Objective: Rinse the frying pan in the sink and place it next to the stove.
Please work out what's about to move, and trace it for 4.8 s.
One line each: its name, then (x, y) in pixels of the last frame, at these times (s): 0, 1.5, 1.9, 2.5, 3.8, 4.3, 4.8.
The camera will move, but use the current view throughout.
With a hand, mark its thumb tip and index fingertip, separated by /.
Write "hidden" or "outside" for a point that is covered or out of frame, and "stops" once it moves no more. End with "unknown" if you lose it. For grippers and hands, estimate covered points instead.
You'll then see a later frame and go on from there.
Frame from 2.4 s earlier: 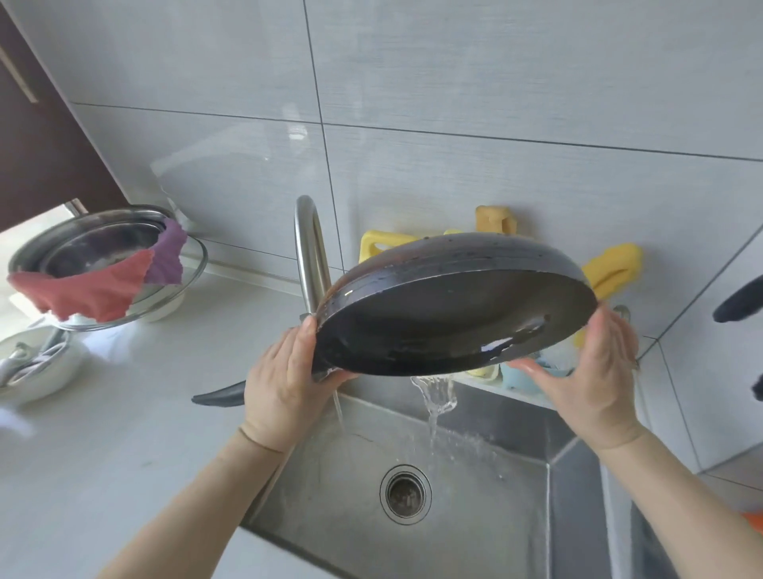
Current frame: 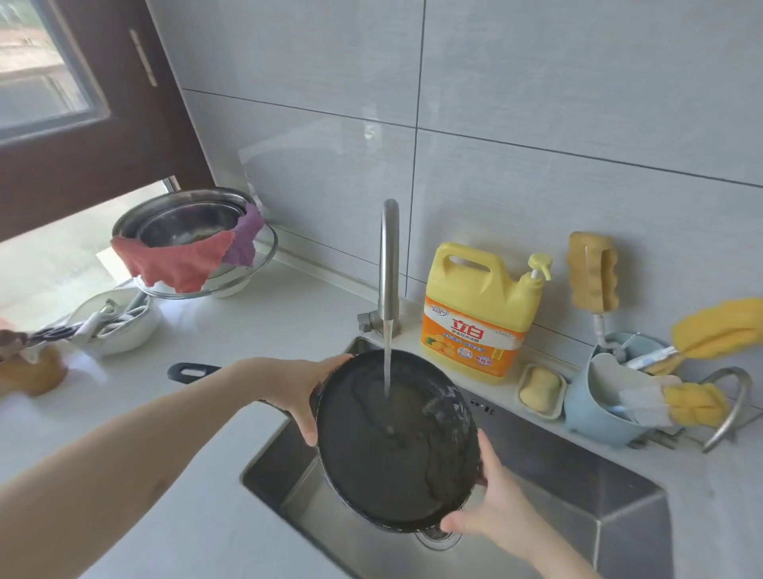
black frying pan: (397, 439) (455, 402) (392, 406) (383, 394) (388, 394) (506, 408) (532, 401)
left hand: (315, 446)/(364, 360) (379, 422)/(350, 367) (338, 428)/(303, 386) (333, 425)/(300, 374) (330, 428)/(298, 372) (421, 428)/(404, 348) (440, 429)/(426, 341)
right hand: (437, 534)/(470, 425) (510, 440)/(554, 382) (446, 481)/(470, 382) (438, 454)/(459, 367) (440, 464)/(468, 371) (552, 461)/(613, 396) (574, 489)/(660, 401)

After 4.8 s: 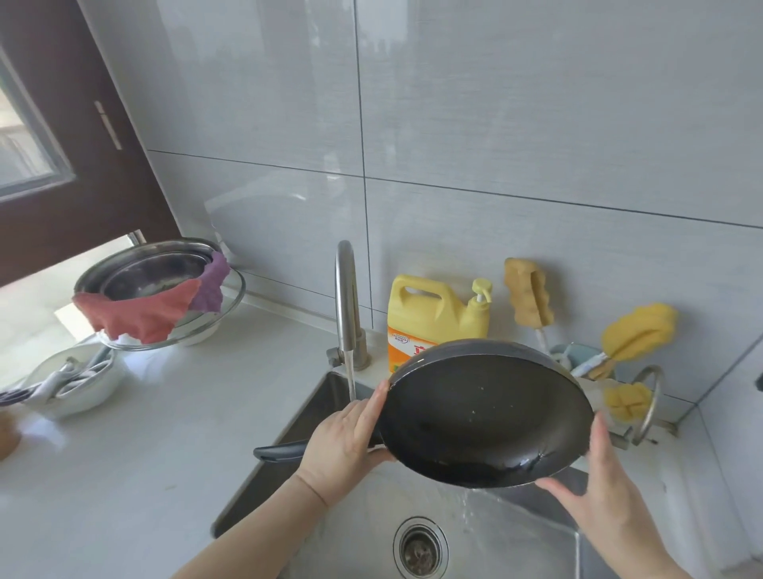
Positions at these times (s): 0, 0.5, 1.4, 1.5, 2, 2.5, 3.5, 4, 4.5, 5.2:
black frying pan: (484, 414) (417, 425) (343, 427) (345, 427) (403, 423) (379, 425) (386, 425) (463, 402) (509, 358) (412, 448)
left hand: (404, 452)/(382, 367) (347, 458)/(313, 378) (287, 462)/(255, 398) (291, 459)/(260, 396) (344, 447)/(314, 382) (323, 463)/(295, 402) (329, 456)/(301, 398) (385, 425)/(361, 360) (396, 390)/(361, 326) (340, 480)/(312, 402)
right hand: (533, 497)/(591, 401) (467, 508)/(501, 395) (397, 463)/(431, 392) (397, 465)/(431, 391) (450, 492)/(480, 392) (428, 493)/(453, 392) (437, 496)/(461, 392) (510, 479)/(557, 388) (559, 433)/(631, 362) (463, 531)/(501, 413)

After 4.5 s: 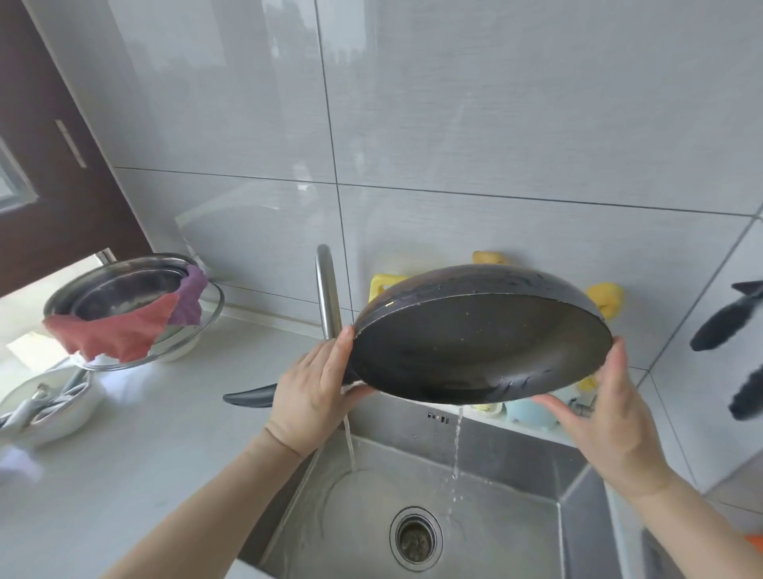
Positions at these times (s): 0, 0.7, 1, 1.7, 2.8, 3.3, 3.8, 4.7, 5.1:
black frying pan: (480, 337) (401, 434) (364, 428) (349, 425) (395, 421) (391, 487) (344, 475) (436, 413) (470, 388)
left hand: (382, 376)/(346, 318) (335, 470)/(302, 400) (307, 464)/(269, 408) (303, 458)/(268, 420) (349, 461)/(323, 385) (318, 515)/(340, 452) (269, 474)/(300, 419) (387, 460)/(359, 372) (404, 426)/(377, 354)
right hand: (530, 401)/(583, 331) (454, 506)/(479, 393) (418, 476)/(434, 388) (406, 470)/(417, 383) (447, 467)/(460, 380) (457, 521)/(436, 450) (400, 559)/(395, 462) (494, 464)/(512, 370) (547, 450)/(575, 366)

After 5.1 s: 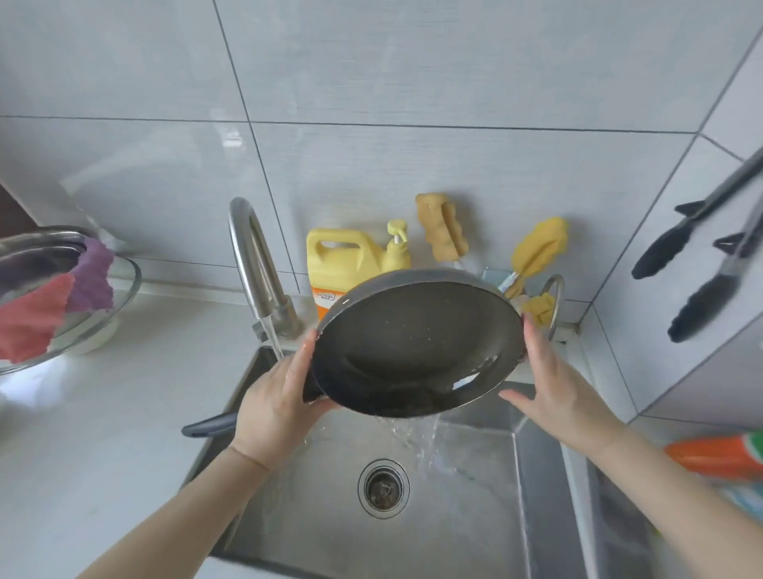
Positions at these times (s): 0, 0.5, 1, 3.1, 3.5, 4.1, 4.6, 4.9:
black frying pan: (418, 344) (456, 293) (445, 323) hidden (437, 515) (434, 512) (417, 492) (395, 444)
left hand: (352, 393)/(313, 320) (321, 349)/(244, 290) (325, 381)/(246, 322) unknown
right hand: (500, 394)/(525, 308) (535, 362)/(632, 285) (528, 387)/(615, 331) unknown

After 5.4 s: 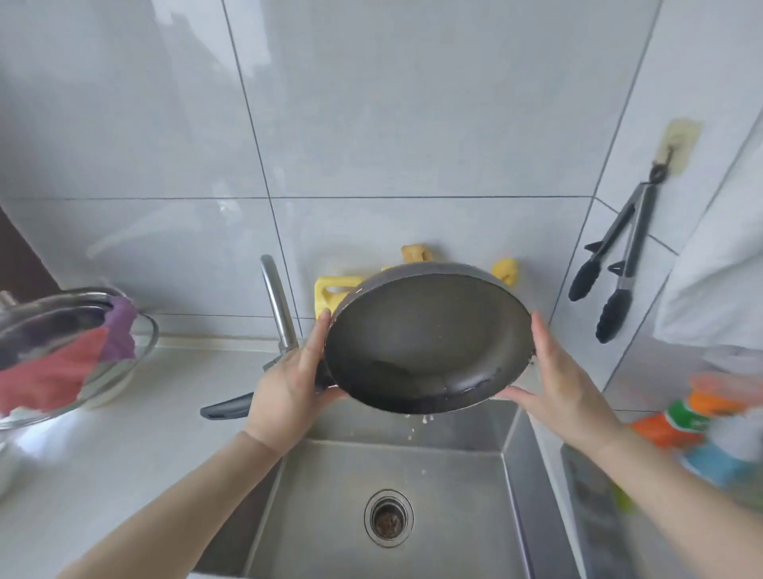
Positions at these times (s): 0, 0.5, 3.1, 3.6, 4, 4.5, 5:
black frying pan: (428, 339) (466, 189) hidden hidden hidden hidden hidden
left hand: (355, 393)/(327, 305) (357, 272)/(301, 157) unknown
right hand: (495, 396)/(524, 303) (556, 266)/(634, 138) unknown

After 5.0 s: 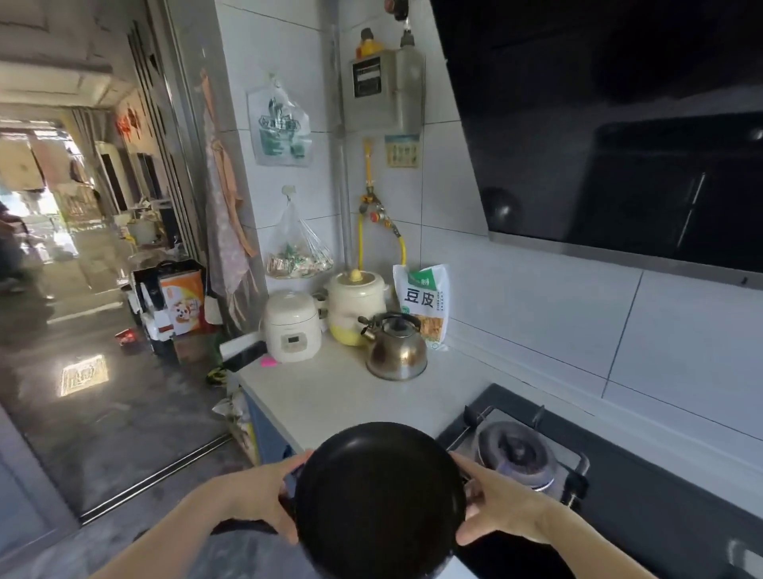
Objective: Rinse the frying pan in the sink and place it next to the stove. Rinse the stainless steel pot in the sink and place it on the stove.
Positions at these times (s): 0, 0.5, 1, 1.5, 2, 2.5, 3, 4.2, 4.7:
black frying pan: (379, 501) (368, 417) (374, 413) (374, 416) (378, 414) hidden hidden hidden hidden
left hand: (299, 540)/(323, 448) (315, 435)/(339, 383) (328, 431)/(350, 386) (331, 432)/(351, 388) (378, 424)/(385, 382) outside/(743, 543) unknown
right hand: (457, 552)/(442, 454) (418, 450)/(414, 396) (416, 444)/(411, 398) (415, 449)/(415, 410) (485, 469)/(516, 436) outside unknown

